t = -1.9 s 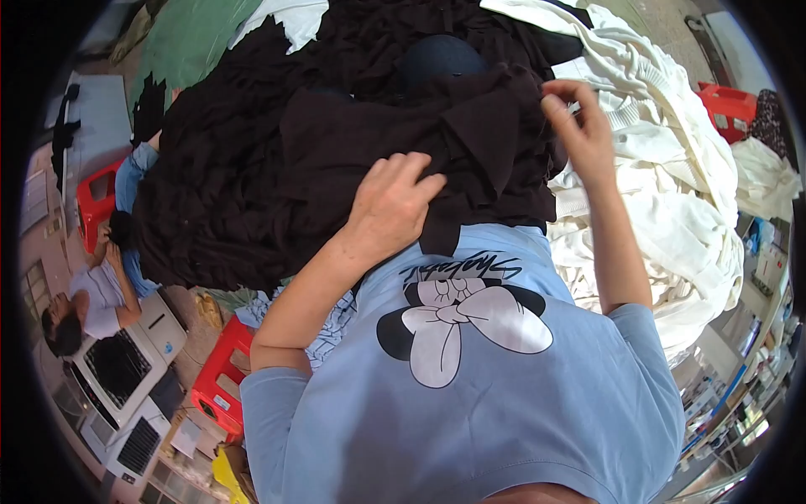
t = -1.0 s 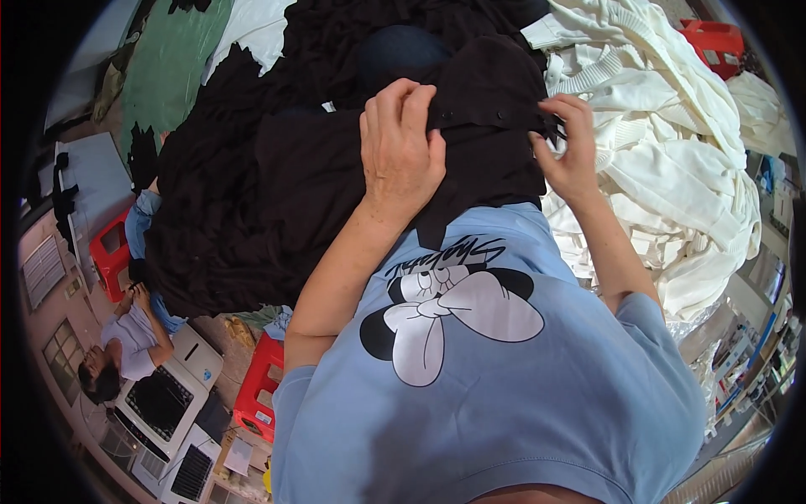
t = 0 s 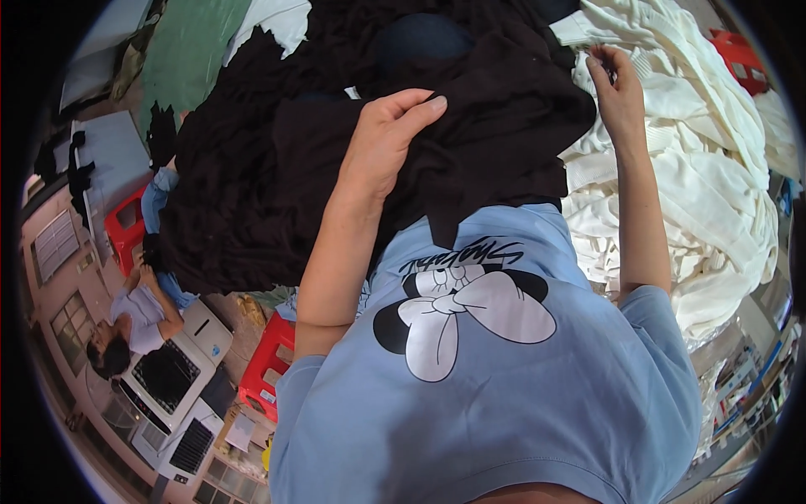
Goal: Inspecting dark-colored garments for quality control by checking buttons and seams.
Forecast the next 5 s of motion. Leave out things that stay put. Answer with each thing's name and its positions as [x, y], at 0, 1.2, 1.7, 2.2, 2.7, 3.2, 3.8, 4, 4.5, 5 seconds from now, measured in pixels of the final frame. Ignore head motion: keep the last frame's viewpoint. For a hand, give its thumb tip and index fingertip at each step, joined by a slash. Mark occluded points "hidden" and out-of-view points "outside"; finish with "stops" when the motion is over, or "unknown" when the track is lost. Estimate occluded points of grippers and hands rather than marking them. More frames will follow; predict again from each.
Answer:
dark brown buttoned shirt: [447, 139] [444, 152] [459, 148] [464, 144] [465, 143] [465, 144] [466, 142] [469, 145] [484, 131] [491, 129]
small black thread snips: [607, 68] [484, 102] [561, 86] [540, 88] [521, 82] [520, 84] [558, 79] [579, 76] [574, 86] [555, 70]
left hand: [442, 108]/[447, 101] [457, 111]/[462, 100] [481, 83]/[472, 74] [506, 84]/[502, 79] [506, 86]/[504, 77] [505, 88]/[503, 78] [491, 84]/[486, 76] [519, 74]/[504, 63] [518, 47]/[525, 51] [518, 45]/[524, 47]
right hand: [592, 56]/[596, 45] [478, 101]/[482, 94] [562, 72]/[550, 62] [532, 90]/[537, 77] [521, 91]/[526, 76] [521, 90]/[528, 80] [563, 68]/[551, 64] [590, 68]/[570, 60] [562, 82]/[563, 70] [549, 77]/[560, 63]

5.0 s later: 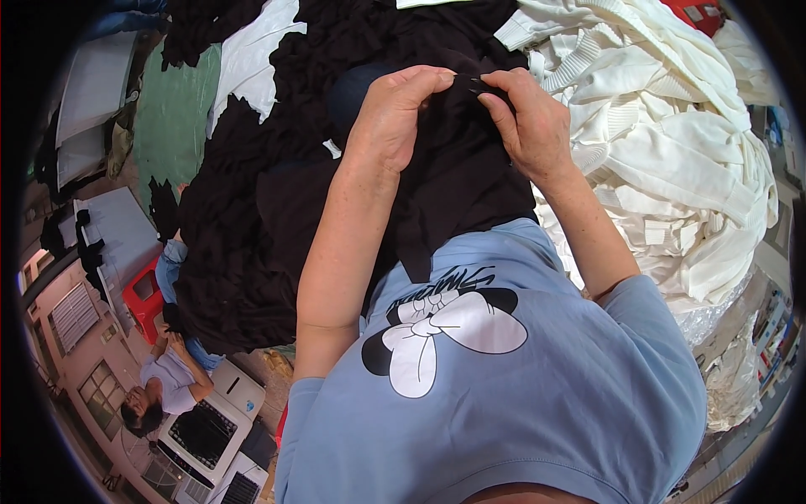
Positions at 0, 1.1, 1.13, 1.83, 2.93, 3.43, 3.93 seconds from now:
dark brown buttoned shirt: [441, 164] [440, 169] [440, 169] [440, 172] [441, 172] [441, 172] [424, 175]
small black thread snips: [486, 88] [479, 96] [479, 96] [486, 96] [483, 98] [484, 98] [510, 160]
left hand: [445, 76]/[453, 74] [458, 94]/[441, 68] [458, 94]/[441, 68] [458, 95]/[441, 72] [460, 95]/[443, 73] [464, 96]/[447, 74] [427, 66]/[425, 54]
right hand: [482, 97]/[488, 80] [479, 103]/[486, 92] [479, 103]/[486, 92] [485, 103]/[491, 89] [484, 101]/[490, 92] [486, 103]/[491, 93] [499, 171]/[483, 132]

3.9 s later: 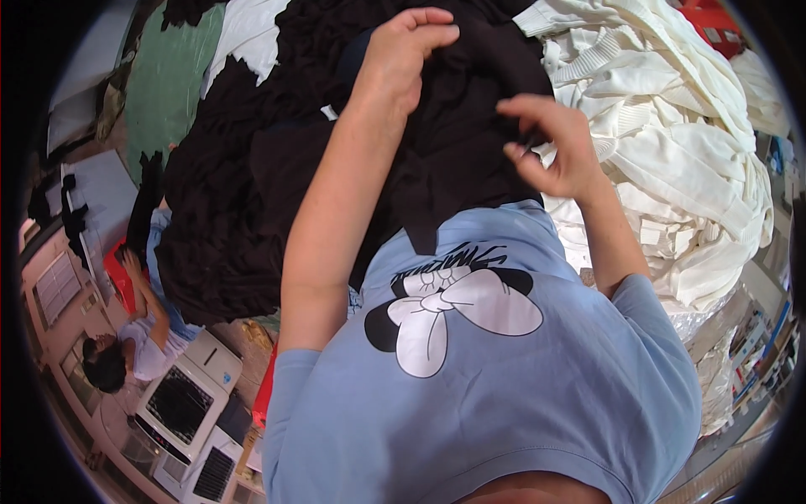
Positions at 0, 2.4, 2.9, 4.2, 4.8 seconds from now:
dark brown buttoned shirt: hidden [363, 181] [363, 181] [418, 141] [367, 151]
small black thread snips: [529, 139] [442, 143] [445, 142] [534, 111] [407, 51]
left hand: [452, 35]/[451, 23] [59, 266]/[60, 261] [240, 157]/[234, 139] [316, 82]/[321, 86] [207, 85]/[227, 77]
right hand: [515, 148]/[505, 107] [433, 132]/[418, 126] [432, 131]/[419, 126] [509, 108]/[514, 108] [385, 86]/[375, 74]

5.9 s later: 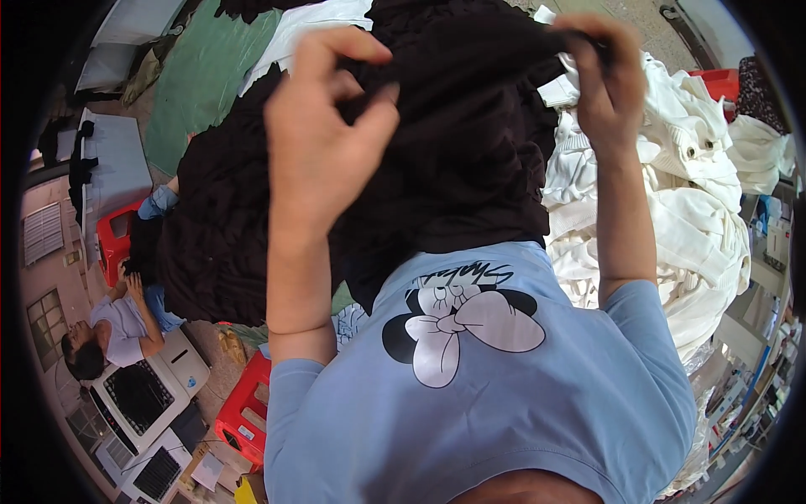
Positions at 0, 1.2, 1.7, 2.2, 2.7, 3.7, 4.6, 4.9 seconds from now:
dark brown buttoned shirt: [460, 132] [461, 177] [447, 187] stops
small black thread snips: hidden hidden [470, 143] [470, 144] [470, 146] [482, 148] [474, 156] [487, 144]
left hand: [388, 95]/[375, 65] [443, 142]/[447, 143] [442, 138]/[448, 137] [446, 141]/[452, 140] stops
right hand: [555, 50]/[549, 38] [534, 95]/[532, 77] [469, 153]/[475, 137] [469, 154]/[474, 142] [469, 154]/[475, 143] [474, 153]/[478, 144] [468, 158]/[471, 145] [473, 151]/[478, 137]

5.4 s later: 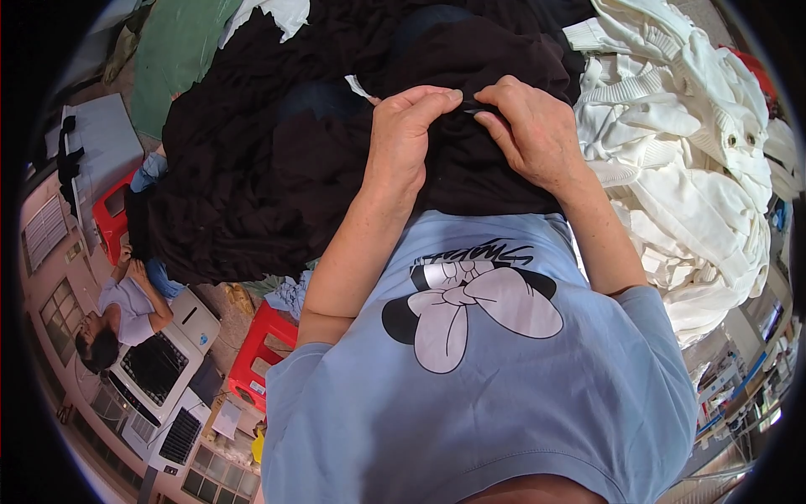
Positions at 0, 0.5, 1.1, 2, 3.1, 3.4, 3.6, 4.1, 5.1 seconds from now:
dark brown buttoned shirt: [460, 146] [455, 145] [488, 138] [482, 137] [480, 133] [480, 130] [479, 130] [478, 131] [487, 129]
small black thread snips: [480, 107] [482, 121] [532, 78] [516, 72] [534, 98] [532, 52] [525, 53] [522, 53] hidden
left hand: [453, 94]/[461, 92] [446, 94]/[450, 90] [499, 69]/[497, 60] [494, 66]/[497, 64] [505, 51]/[498, 48] [496, 49]/[497, 52] [493, 50]/[495, 54] [492, 51]/[492, 51] [489, 40]/[490, 36]
right hand: [478, 116]/[486, 100] [482, 130]/[488, 112] [523, 84]/[529, 68] [513, 78]/[518, 67] [520, 100]/[524, 82] [529, 60]/[537, 48] [523, 59]/[529, 48] [523, 59]/[528, 50] [546, 50]/[539, 41]

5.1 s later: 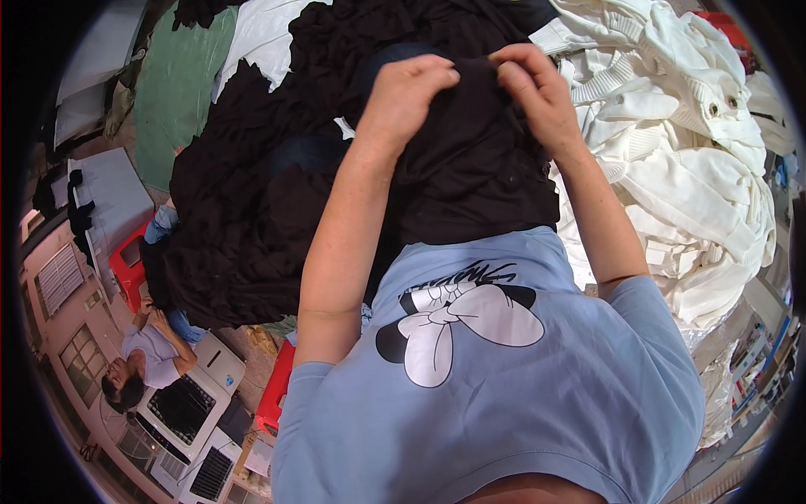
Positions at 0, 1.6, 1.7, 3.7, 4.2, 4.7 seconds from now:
small black thread snips: hidden [464, 148] [460, 151] [460, 149] [476, 143] [565, 122]
dark brown shirt: hidden [415, 190] [415, 190] [415, 190] [415, 190] [479, 184]
right hand: [502, 68]/[494, 59] [455, 143]/[444, 134] [449, 144]/[437, 135] [455, 142]/[445, 136] [470, 140]/[453, 131] [548, 125]/[539, 117]

